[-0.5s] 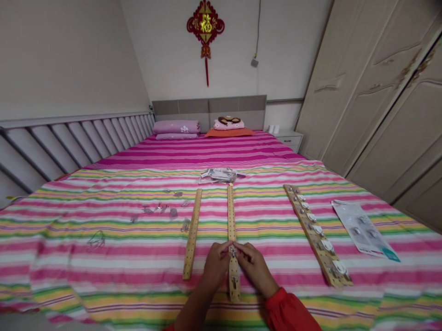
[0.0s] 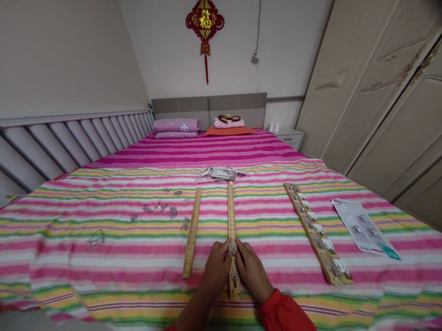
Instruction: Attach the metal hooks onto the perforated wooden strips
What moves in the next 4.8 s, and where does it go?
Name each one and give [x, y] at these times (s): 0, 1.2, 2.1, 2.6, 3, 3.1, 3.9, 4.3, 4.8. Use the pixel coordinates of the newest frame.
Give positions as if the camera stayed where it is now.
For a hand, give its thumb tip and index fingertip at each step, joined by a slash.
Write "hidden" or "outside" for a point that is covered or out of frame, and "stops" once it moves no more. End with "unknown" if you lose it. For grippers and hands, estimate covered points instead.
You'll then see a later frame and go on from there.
metal hook with clear pad: [186, 223] [185, 225] [224, 242] [239, 224] [234, 227] [234, 226] [232, 228] stops
left hand: [230, 250]/[232, 238] [184, 225]/[182, 229] [218, 253]/[223, 255] [218, 236]/[221, 234] [224, 229]/[226, 228] [224, 228]/[226, 227] [229, 228]/[231, 223] stops
right hand: [237, 251]/[231, 237] [244, 245]/[241, 237] [225, 249]/[226, 252] [243, 226]/[246, 231] [238, 226]/[243, 230] [238, 225]/[242, 230] [236, 225]/[240, 230] [235, 227]/[240, 230] [232, 222]/[239, 228]

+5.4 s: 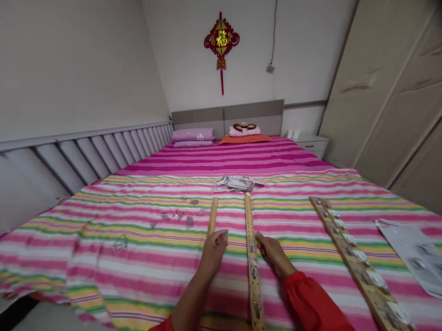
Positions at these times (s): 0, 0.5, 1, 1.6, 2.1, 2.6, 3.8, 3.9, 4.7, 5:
metal hook with clear pad: [190, 222] [188, 221] [185, 224] [189, 233] [194, 235] [198, 235] [232, 238] [232, 239] [248, 235] [251, 226]
metal hook with clear pad: hidden hidden hidden [182, 235] [192, 237] [194, 242] [191, 234] stops
left hand: [225, 237]/[226, 232] [190, 219]/[187, 226] [184, 225]/[183, 229] [180, 235]/[180, 232] [191, 239]/[190, 235] [194, 241]/[191, 239] [186, 228]/[184, 225] [193, 229]/[190, 227] [243, 234]/[239, 238] [247, 223]/[242, 228]
right hand: [256, 230]/[259, 247] [256, 232]/[260, 247] [257, 232]/[260, 247] [256, 233]/[263, 248] [206, 242]/[200, 240] [205, 239]/[205, 243] [237, 231]/[238, 237] [239, 232]/[239, 237] [261, 235]/[259, 236] [258, 224]/[258, 230]

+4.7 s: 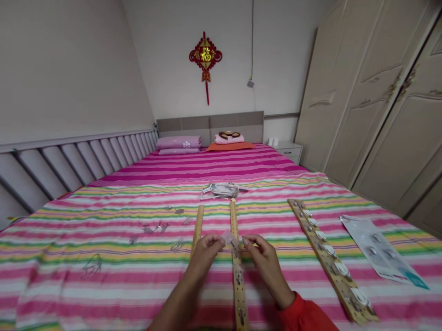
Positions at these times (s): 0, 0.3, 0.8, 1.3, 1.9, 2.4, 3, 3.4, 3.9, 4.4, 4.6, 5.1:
metal hook with clear pad: [231, 241] [235, 232] [235, 232] [235, 230] [235, 233] stops
metal hook with clear pad: [177, 246] [177, 246] [177, 246] [177, 246] [177, 246] [177, 246] [176, 247] [182, 256] [216, 280] [215, 269] [221, 267] [231, 269]
left hand: [227, 241]/[223, 245] [231, 229]/[227, 235] [233, 228]/[230, 229] stops
right hand: [243, 239]/[242, 241] [241, 230]/[242, 236] [239, 230]/[243, 236] [239, 230]/[243, 236] [238, 230]/[243, 236] [239, 229]/[244, 238] [247, 234]/[252, 247] [221, 269]/[224, 277] [233, 262]/[229, 269] [234, 274]/[231, 272] [231, 281]/[231, 276] [241, 270]/[241, 279]

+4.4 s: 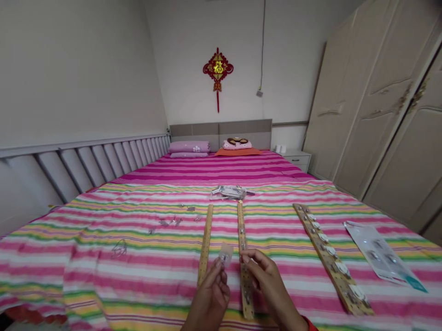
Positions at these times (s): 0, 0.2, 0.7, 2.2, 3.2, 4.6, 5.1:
metal hook with clear pad: [226, 256] [232, 253] [240, 255] [243, 223] [242, 219] [243, 233] [243, 233]
left hand: [220, 264]/[218, 259] [226, 263]/[223, 258] [235, 262]/[235, 262] [241, 220]/[240, 222] [238, 217]/[238, 216] unknown
right hand: [243, 255]/[240, 256] [241, 260]/[240, 259] [249, 253]/[249, 262] [246, 219]/[248, 225] [243, 215]/[246, 219] [249, 225]/[246, 232] [253, 248]/[249, 250]

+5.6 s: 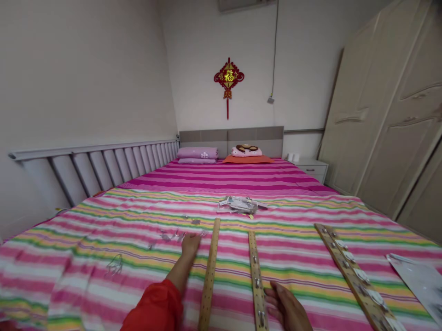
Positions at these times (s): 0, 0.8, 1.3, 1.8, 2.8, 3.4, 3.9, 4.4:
metal hook with clear pad: [202, 234] [228, 257] [256, 293] [273, 307] [257, 244] [252, 239] stops
left hand: [201, 235]/[198, 239] [214, 259]/[222, 259] [238, 309]/[248, 305] outside [255, 242]/[253, 240] [249, 241]/[249, 237] [251, 241]/[248, 238] [252, 242]/[254, 237]
right hand: [277, 284]/[271, 283] [274, 284]/[269, 286] [269, 322]/[265, 325] [282, 318]/outside [261, 239]/[264, 245] [256, 236]/[258, 241] [255, 237]/[259, 242] [255, 238]/[255, 236]

